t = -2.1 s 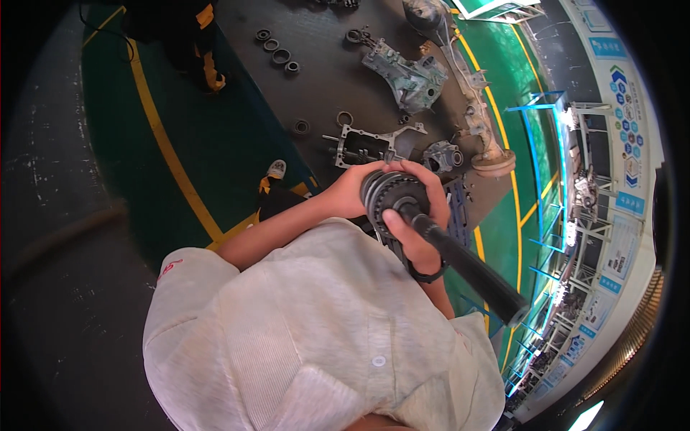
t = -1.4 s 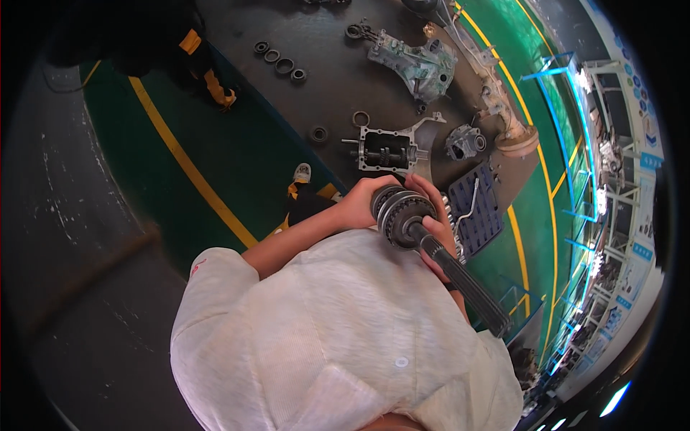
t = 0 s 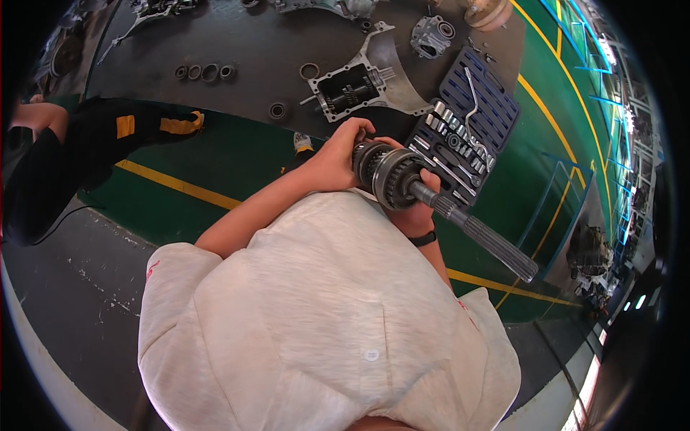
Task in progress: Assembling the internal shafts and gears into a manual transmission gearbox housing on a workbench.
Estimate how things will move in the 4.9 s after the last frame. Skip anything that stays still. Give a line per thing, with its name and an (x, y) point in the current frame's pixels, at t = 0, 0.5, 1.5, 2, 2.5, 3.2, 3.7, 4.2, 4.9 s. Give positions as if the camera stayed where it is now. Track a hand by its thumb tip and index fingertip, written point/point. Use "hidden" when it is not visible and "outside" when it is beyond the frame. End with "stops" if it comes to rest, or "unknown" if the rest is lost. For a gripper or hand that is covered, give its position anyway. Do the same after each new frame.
splined transmission shaft with gears: (416, 190) (423, 186) (419, 204) (422, 204) (437, 186) (480, 212) (416, 195) (413, 195) (407, 200)
brass synchronizer ring: (309, 71) (309, 71) (304, 80) (296, 68) (423, 107) (518, 253) (425, 198) (416, 191) (402, 189)
left hand: (374, 184)/(373, 131) (361, 188)/(381, 135) (299, 74)/(299, 69) (294, 63)/(294, 59) (398, 95)/(420, 70) (494, 274)/(511, 283) (407, 236)/(426, 236) (394, 219)/(413, 218) (399, 211)/(422, 167)
right hand: (427, 166)/(380, 139) (437, 166)/(387, 137) (442, 198)/(406, 154) (440, 192)/(405, 154) (449, 172)/(420, 147) (434, 169)/(412, 162) (419, 162)/(397, 161) (423, 158)/(392, 160) (421, 158)/(391, 163)

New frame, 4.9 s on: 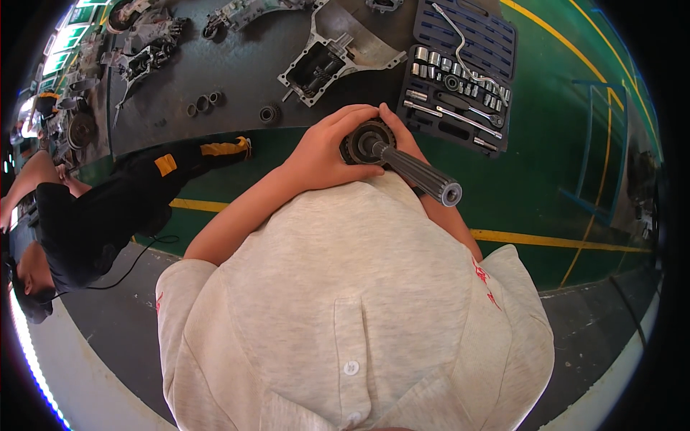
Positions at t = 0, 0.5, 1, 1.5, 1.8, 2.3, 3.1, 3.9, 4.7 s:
splined transmission shaft with gears: (388, 154) (395, 139) (384, 128) (392, 133) (391, 132) (382, 127) (403, 142) (389, 126) (407, 83)
brass synchronizer ring: (369, 142) (365, 136) (371, 126) (378, 129) (378, 128) (361, 128) hidden hidden hidden
dark steel helical gear: (268, 113) (268, 113) (273, 116) (274, 111) (264, 103) (243, 90) (382, 160) (361, 129) (435, 71)
left hand: (373, 168)/(378, 111) (368, 160)/(364, 95) (285, 122)/(261, 112) (285, 118)/(268, 103) (256, 100)/(263, 93) (249, 162)/(265, 28) (375, 178)/(408, 132) (363, 159)/(373, 91) (352, 127)/(355, 86)
right hand: (383, 104)/(356, 121) (380, 108)/(354, 113) (385, 97)/(349, 102) (391, 100)/(357, 105) (391, 100)/(357, 104) (370, 101)/(347, 109) (362, 106)/(339, 107) (378, 91)/(354, 92) (400, 59)/(360, 61)

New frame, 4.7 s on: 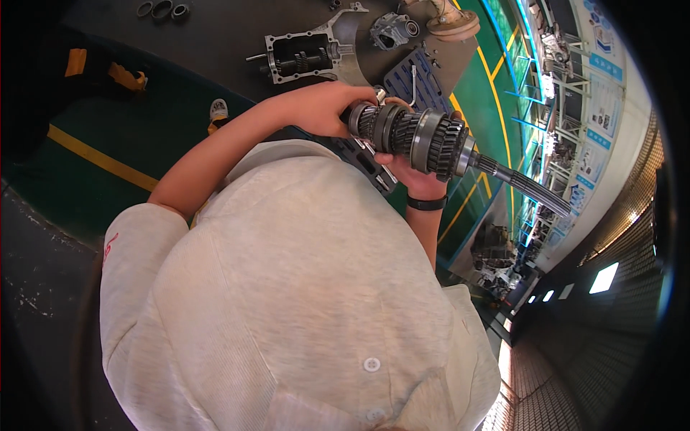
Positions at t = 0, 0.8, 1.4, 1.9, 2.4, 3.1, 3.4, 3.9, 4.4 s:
splined transmission shaft with gears: (429, 140) (440, 133) (460, 117) (447, 110) (513, 90) (575, 116) (570, 105) (573, 99) (452, 30)
dark steel helical gear: (453, 148) (468, 139) (494, 127) (484, 121) (609, 157) (657, 200) (640, 177) (643, 168) hidden
left hand: (349, 137)/(375, 108) (365, 135)/(379, 102) (392, 120)/(399, 86) (410, 115)/(417, 91) (457, 103)/(456, 84) (491, 136)/(488, 106) (493, 136)/(489, 106) (494, 141)/(484, 109) (462, 89)/(476, 57)
right hand: (446, 130)/(403, 98) (471, 112)/(398, 95) (508, 86)/(416, 78) (579, 186)/(537, 81) (610, 194)/(624, 108) unknown

